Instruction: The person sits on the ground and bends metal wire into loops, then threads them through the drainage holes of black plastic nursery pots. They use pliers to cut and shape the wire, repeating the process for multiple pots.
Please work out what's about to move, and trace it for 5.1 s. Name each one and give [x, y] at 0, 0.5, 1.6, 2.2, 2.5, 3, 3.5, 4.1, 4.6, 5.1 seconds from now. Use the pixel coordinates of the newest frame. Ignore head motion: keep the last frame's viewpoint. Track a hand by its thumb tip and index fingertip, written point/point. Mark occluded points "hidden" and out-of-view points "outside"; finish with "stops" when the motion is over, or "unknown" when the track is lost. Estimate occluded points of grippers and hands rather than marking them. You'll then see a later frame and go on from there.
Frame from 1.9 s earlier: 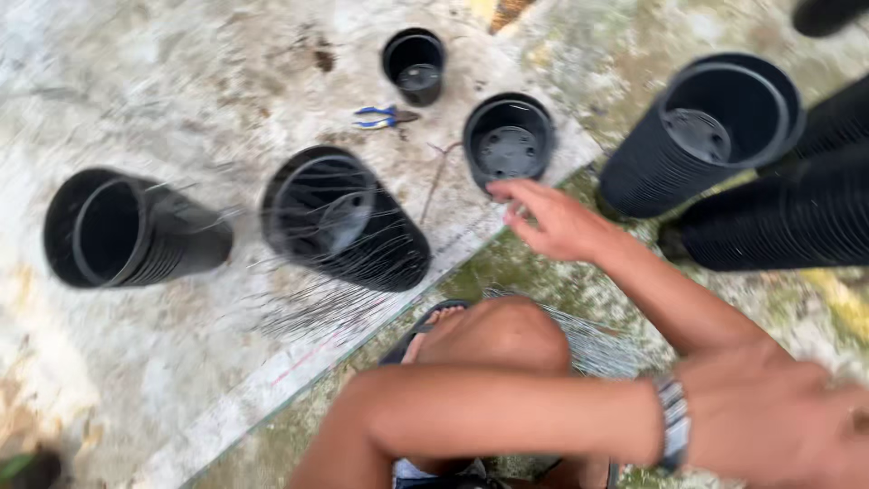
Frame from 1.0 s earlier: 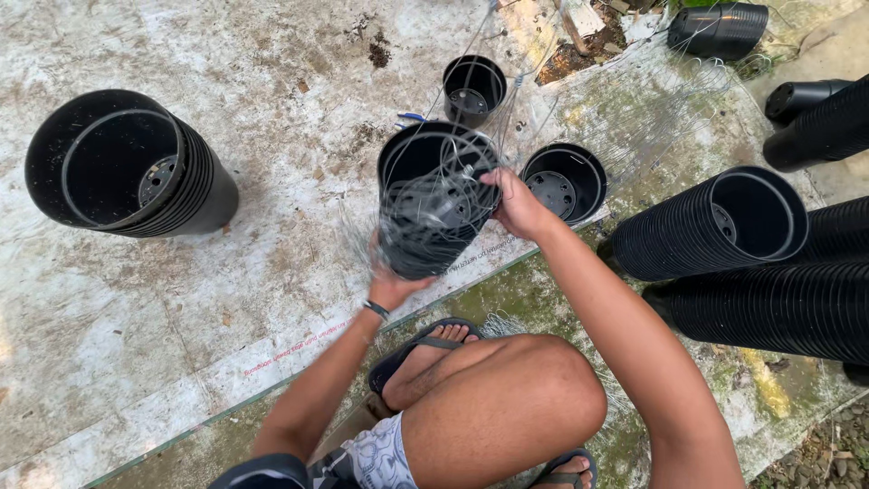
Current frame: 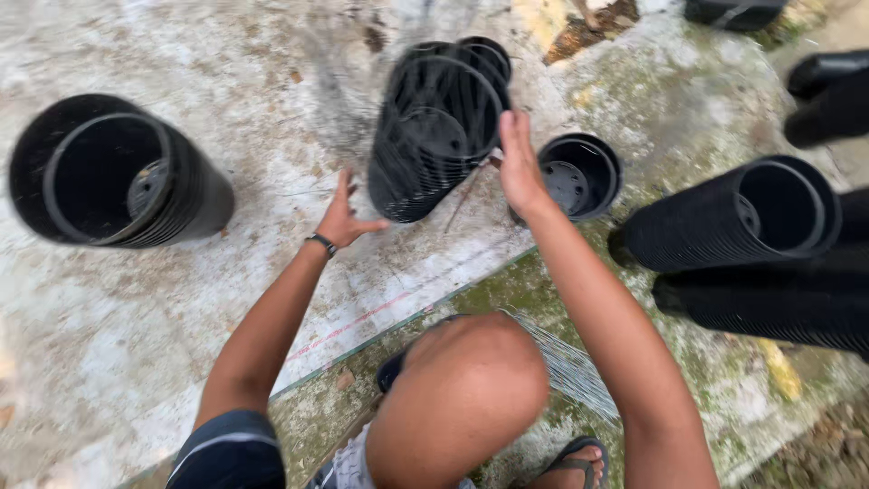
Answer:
stack of black pots with wire hangers: [434, 130] [475, 141] stops
small black nursery pot: hidden outside outside outside outside [633, 324] [612, 301] [664, 364] [675, 361] [686, 357]
left hand: [406, 221]/[353, 141] [431, 314]/[419, 304] outside outside outside [587, 322]/[594, 325] [596, 301]/[586, 273] [673, 324]/[666, 327] [695, 309]/[687, 320] [667, 328]/[694, 310]
right hand: [508, 108]/[502, 94] [574, 337]/[578, 312] [628, 393]/[628, 371] [628, 379]/[631, 367] [655, 392]/[655, 381] [628, 415]/[637, 408] [621, 444]/[631, 432] [719, 376]/[701, 373] [727, 375]/[713, 375] [744, 365]/[738, 351]

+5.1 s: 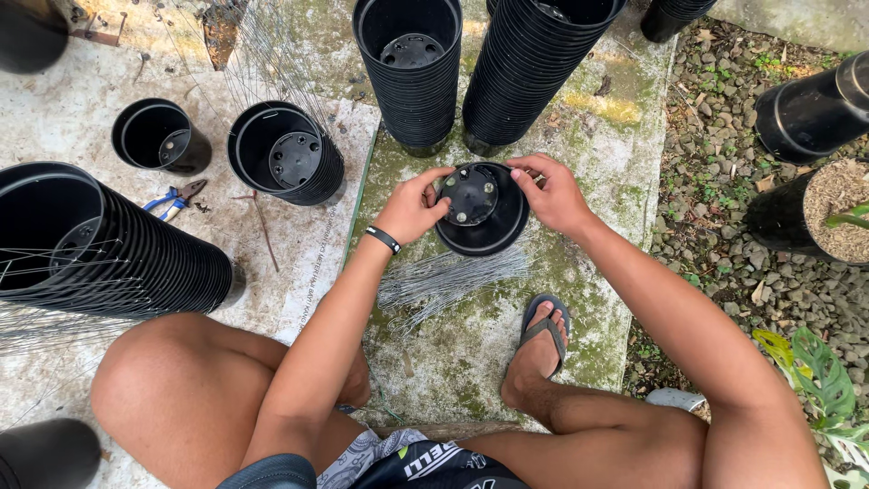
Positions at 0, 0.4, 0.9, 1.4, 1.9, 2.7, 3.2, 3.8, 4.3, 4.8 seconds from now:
small black nursery pot: [479, 206] [439, 179] [410, 193] [428, 219] [415, 194] [387, 218] stops
three-strand wire hanger: hidden hidden hidden hidden hidden hidden hidden [461, 276] [460, 310] [459, 314]
left hand: [445, 201]/[451, 168] [420, 201]/[446, 174] [430, 216]/[454, 194] [451, 258]/[453, 252] [437, 209]/[445, 203] [423, 304]/[419, 297] [405, 327]/[402, 324] [418, 321]/[411, 312] [424, 359]/[411, 343] [416, 354]/[413, 340]
right hand: [515, 173]/[508, 165] [505, 211]/[503, 203] [489, 261]/[487, 247] [509, 269]/[511, 258] [512, 293]/[517, 279] [510, 295]/[513, 282] [510, 298]/[514, 283] [515, 291]/[522, 278] [518, 296]/[520, 278] [524, 303]/[530, 290]

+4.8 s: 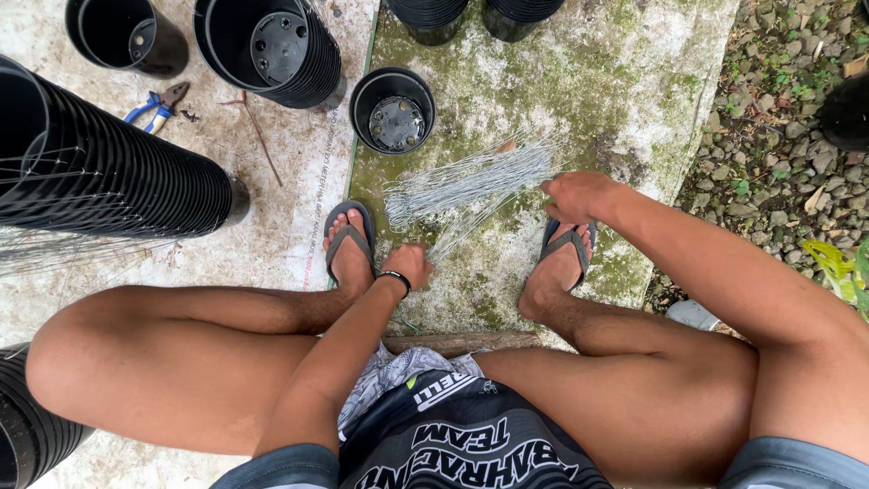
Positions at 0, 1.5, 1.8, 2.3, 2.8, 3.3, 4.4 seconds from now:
three-strand wire hanger: [475, 223] [482, 210] outside outside outside outside outside
left hand: [430, 264]/[427, 251] [423, 299]/[419, 299] [400, 144]/[396, 147] outside outside outside outside
right hand: [547, 210]/[553, 196] [562, 133]/[559, 109] unknown

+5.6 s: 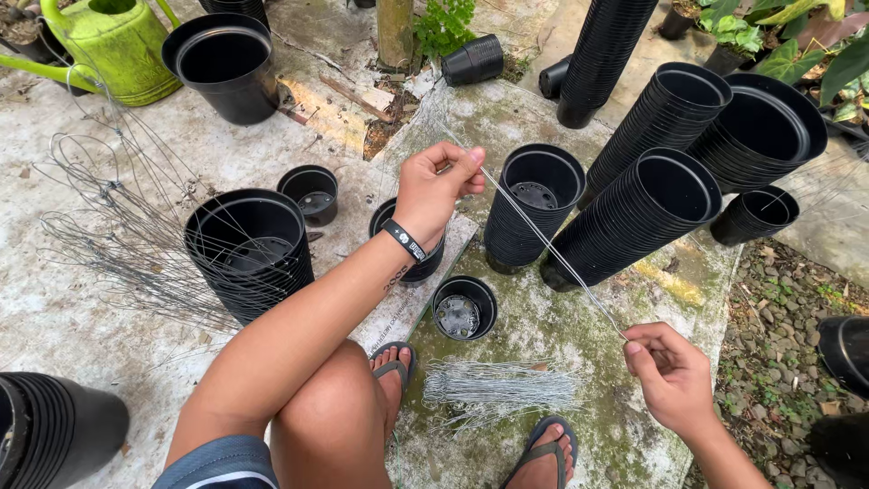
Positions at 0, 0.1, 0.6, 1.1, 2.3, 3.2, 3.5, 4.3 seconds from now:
three-strand wire hanger: [532, 228] [533, 228] [510, 212] [592, 293] [577, 289] [582, 293] [582, 283] [585, 273]
left hand: [478, 153]/[476, 166] [475, 151]/[474, 164] [467, 148]/[462, 158] [595, 306]/[585, 299] [579, 270]/[578, 271] [583, 272]/[580, 272] [580, 264]/[581, 266] [572, 273]/[576, 273]
right hand: [631, 348]/[625, 339] [634, 347]/[628, 338] [639, 338]/[629, 316] [599, 310]/[600, 280] [578, 285]/[591, 268] [583, 279]/[579, 272] stops

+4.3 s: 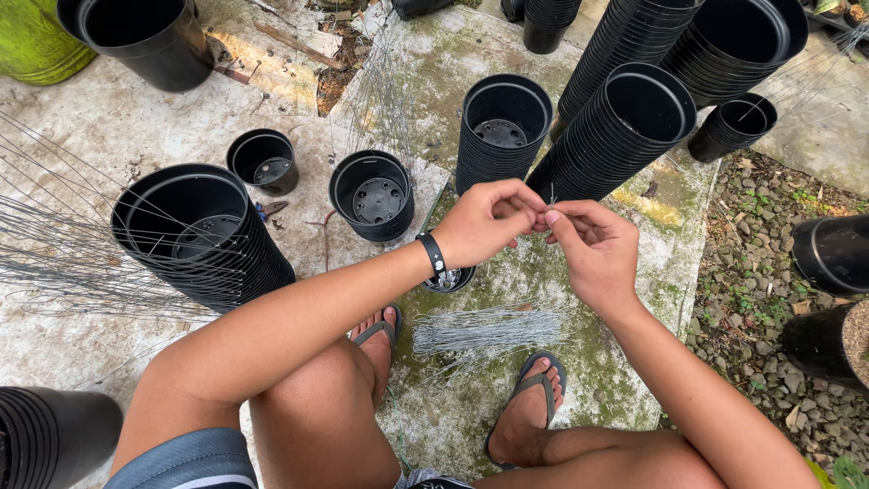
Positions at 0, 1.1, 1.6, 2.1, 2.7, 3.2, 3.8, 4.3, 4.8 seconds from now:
three-strand wire hanger: [550, 212] [551, 220] [558, 229] [558, 229] [557, 226] [552, 210] [520, 185] [543, 200] [573, 218]
left hand: [537, 214]/[542, 212] [539, 235]/[544, 224] [542, 252]/[549, 246] [541, 254]/[540, 250] [540, 243]/[538, 243] [542, 231]/[540, 232] [520, 176]/[525, 176] [488, 144]/[493, 137] [513, 171]/[520, 166]
right hand: [551, 217]/[547, 209] [556, 223]/[553, 211] [585, 211]/[572, 206] [587, 214]/[577, 214] [590, 210]/[579, 211] [585, 211]/[590, 201] [522, 261]/[520, 248] [558, 233]/[559, 235] [584, 220]/[586, 221]

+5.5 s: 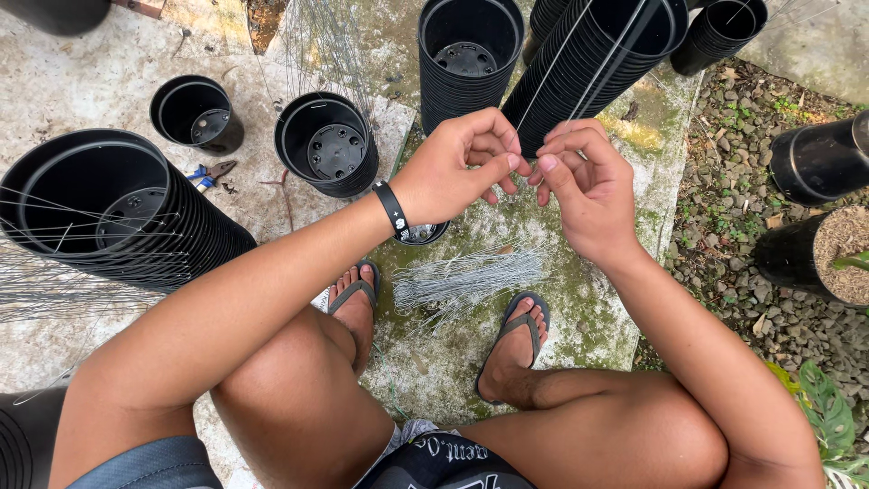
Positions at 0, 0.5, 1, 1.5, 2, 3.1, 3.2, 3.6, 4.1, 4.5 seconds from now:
three-strand wire hanger: [549, 133] [533, 139] [531, 143] [517, 140] [504, 143] [527, 139] [529, 139] [530, 140] [543, 140] [540, 130]
left hand: [514, 162]/[512, 155] [517, 173]/[497, 157] [517, 166]/[488, 156] [515, 154]/[483, 146] [499, 129]/[494, 135] [500, 141]/[503, 141] [495, 134]/[498, 134] [505, 137]/[508, 132] [518, 194]/[528, 146] [513, 175]/[521, 137]
right hand: [546, 159]/[547, 155] [551, 158]/[555, 145] [540, 163]/[557, 135] [509, 193]/[511, 166] [525, 174]/[526, 158] [566, 154]/[577, 143] [576, 150]/[587, 141] [586, 144]/[598, 137] [593, 140]/[604, 133] [597, 136]/[609, 130]

